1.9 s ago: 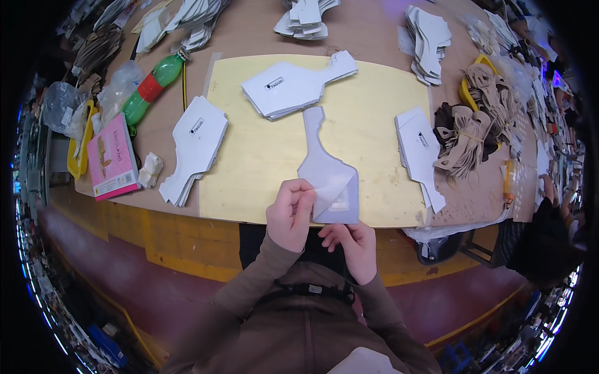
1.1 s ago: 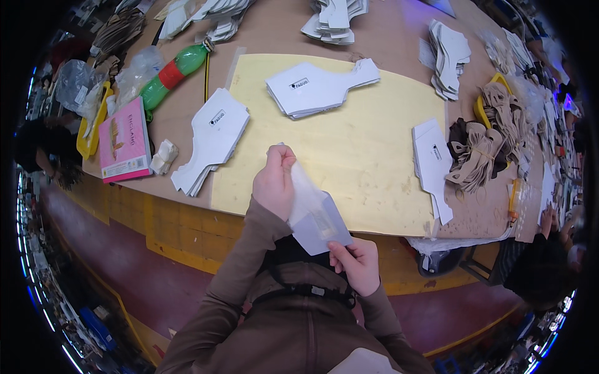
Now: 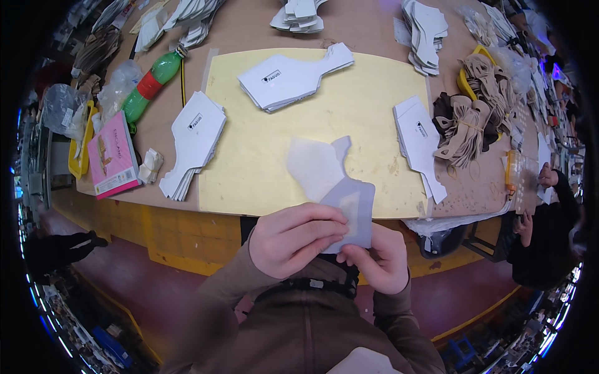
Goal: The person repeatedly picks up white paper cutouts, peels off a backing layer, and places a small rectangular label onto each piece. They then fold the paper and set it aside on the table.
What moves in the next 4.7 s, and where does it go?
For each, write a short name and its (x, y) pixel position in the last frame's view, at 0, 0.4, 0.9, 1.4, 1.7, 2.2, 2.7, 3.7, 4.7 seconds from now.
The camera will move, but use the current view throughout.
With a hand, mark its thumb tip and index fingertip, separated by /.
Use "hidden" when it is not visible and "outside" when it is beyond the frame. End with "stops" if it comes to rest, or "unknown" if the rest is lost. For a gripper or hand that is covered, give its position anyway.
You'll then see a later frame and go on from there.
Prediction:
white cutout with slot and peelable backing: (346, 196) (349, 186) (344, 185) (344, 184) (331, 205) (349, 257) (445, 252) (324, 197) (319, 186)
small rectangular FAGUO label: (348, 211) (342, 197) (337, 197) (337, 196) (308, 197) (326, 226) (308, 173) hidden (311, 178)
left hand: (328, 237)/(340, 229) (318, 238)/(329, 214) (314, 228)/(323, 220) (318, 222)/(322, 212) (289, 184)/(294, 185) (306, 203)/(314, 205) (292, 170)/(288, 166) (292, 192)/(287, 174) (290, 188)/(289, 173)
right hand: (346, 245)/(336, 238) (335, 231)/(335, 222) (331, 236)/(333, 234) (325, 233)/(324, 223) (331, 245)/(332, 237) (356, 259)/(362, 258) (453, 244)/(459, 226) (332, 176)/(329, 165) (337, 186)/(337, 175)

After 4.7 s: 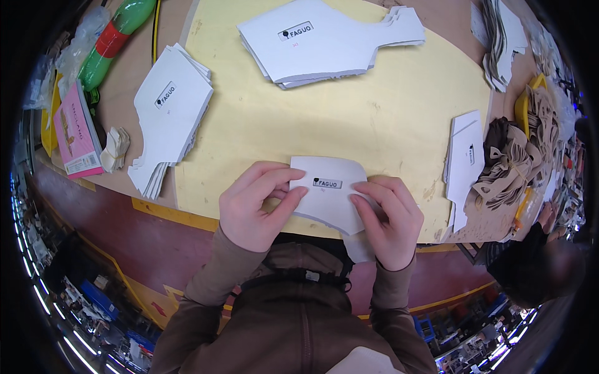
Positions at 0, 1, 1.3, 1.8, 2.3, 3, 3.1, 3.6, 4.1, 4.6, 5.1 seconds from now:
left hand: (298, 191)/(299, 173) (299, 189)/(299, 172) (299, 189)/(298, 173) (298, 189)/(297, 173) (297, 188)/(298, 174) (298, 188)/(304, 175) (298, 188)/(304, 175) (299, 188)/(304, 175) (290, 203)/(307, 185) (292, 213)/(314, 191) (291, 199)/(298, 168)
right hand: (357, 197)/(361, 186) (357, 195)/(360, 184) (357, 195)/(360, 184) (356, 195)/(360, 183) (355, 194)/(359, 184) (354, 197)/(355, 187) (354, 198)/(355, 188) (354, 201)/(354, 189) (357, 203)/(341, 184) (351, 201)/(334, 186) (350, 196)/(328, 173)

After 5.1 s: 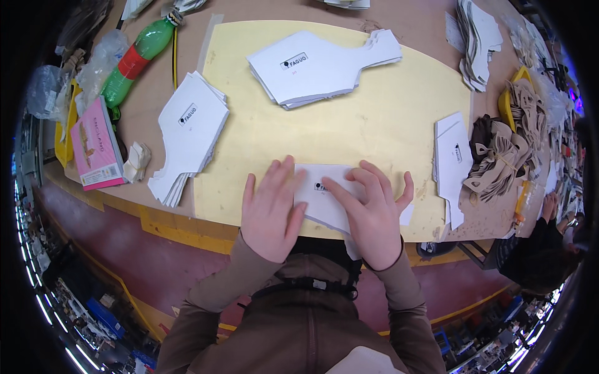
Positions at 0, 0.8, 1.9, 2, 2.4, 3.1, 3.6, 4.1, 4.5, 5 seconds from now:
white cutout with slot and peelable backing: (337, 198) (336, 198) (338, 199) (336, 199) (336, 199) (336, 198) (336, 198) (334, 197) (338, 195) (342, 214)
small rectangular FAGUO label: (326, 187) (327, 189) (327, 188) (327, 188) (324, 188) (327, 187) (328, 188) (325, 185) (326, 181) (330, 201)
left hand: (298, 207)/(302, 179) (298, 189)/(287, 190) (292, 200)/(310, 184) (296, 207)/(309, 184) (291, 216)/(314, 191) (297, 216)/(309, 192) (296, 220)/(310, 198) (291, 214)/(295, 198) (294, 203)/(276, 166) (304, 199)/(299, 171)
right hand: (350, 202)/(329, 182) (344, 204)/(328, 189) (346, 205)/(328, 188) (347, 203)/(334, 184) (342, 197)/(325, 177) (363, 205)/(342, 192) (351, 220)/(333, 198) (349, 218)/(329, 194) (372, 225)/(367, 201) (358, 217)/(362, 185)

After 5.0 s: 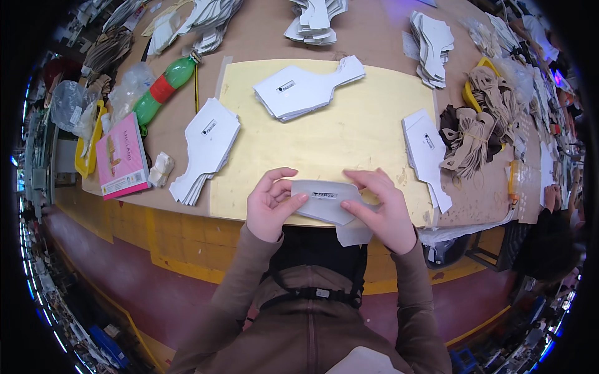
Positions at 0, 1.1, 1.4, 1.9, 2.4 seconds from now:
white cutout with slot and peelable backing: (334, 204) (343, 216) (342, 192) (332, 184) (329, 182)
small rectangular FAGUO label: (324, 195) (338, 206) (335, 208) (321, 198) (323, 198)
left hand: (302, 194)/(297, 173) (315, 206)/(320, 198) (309, 206)/(315, 209) (303, 196)/(313, 187) (318, 205)/(319, 191)
right hand: (348, 203)/(348, 177) (355, 213)/(352, 208) (376, 213)/(363, 200) (351, 203)/(350, 193) (336, 191)/(338, 188)

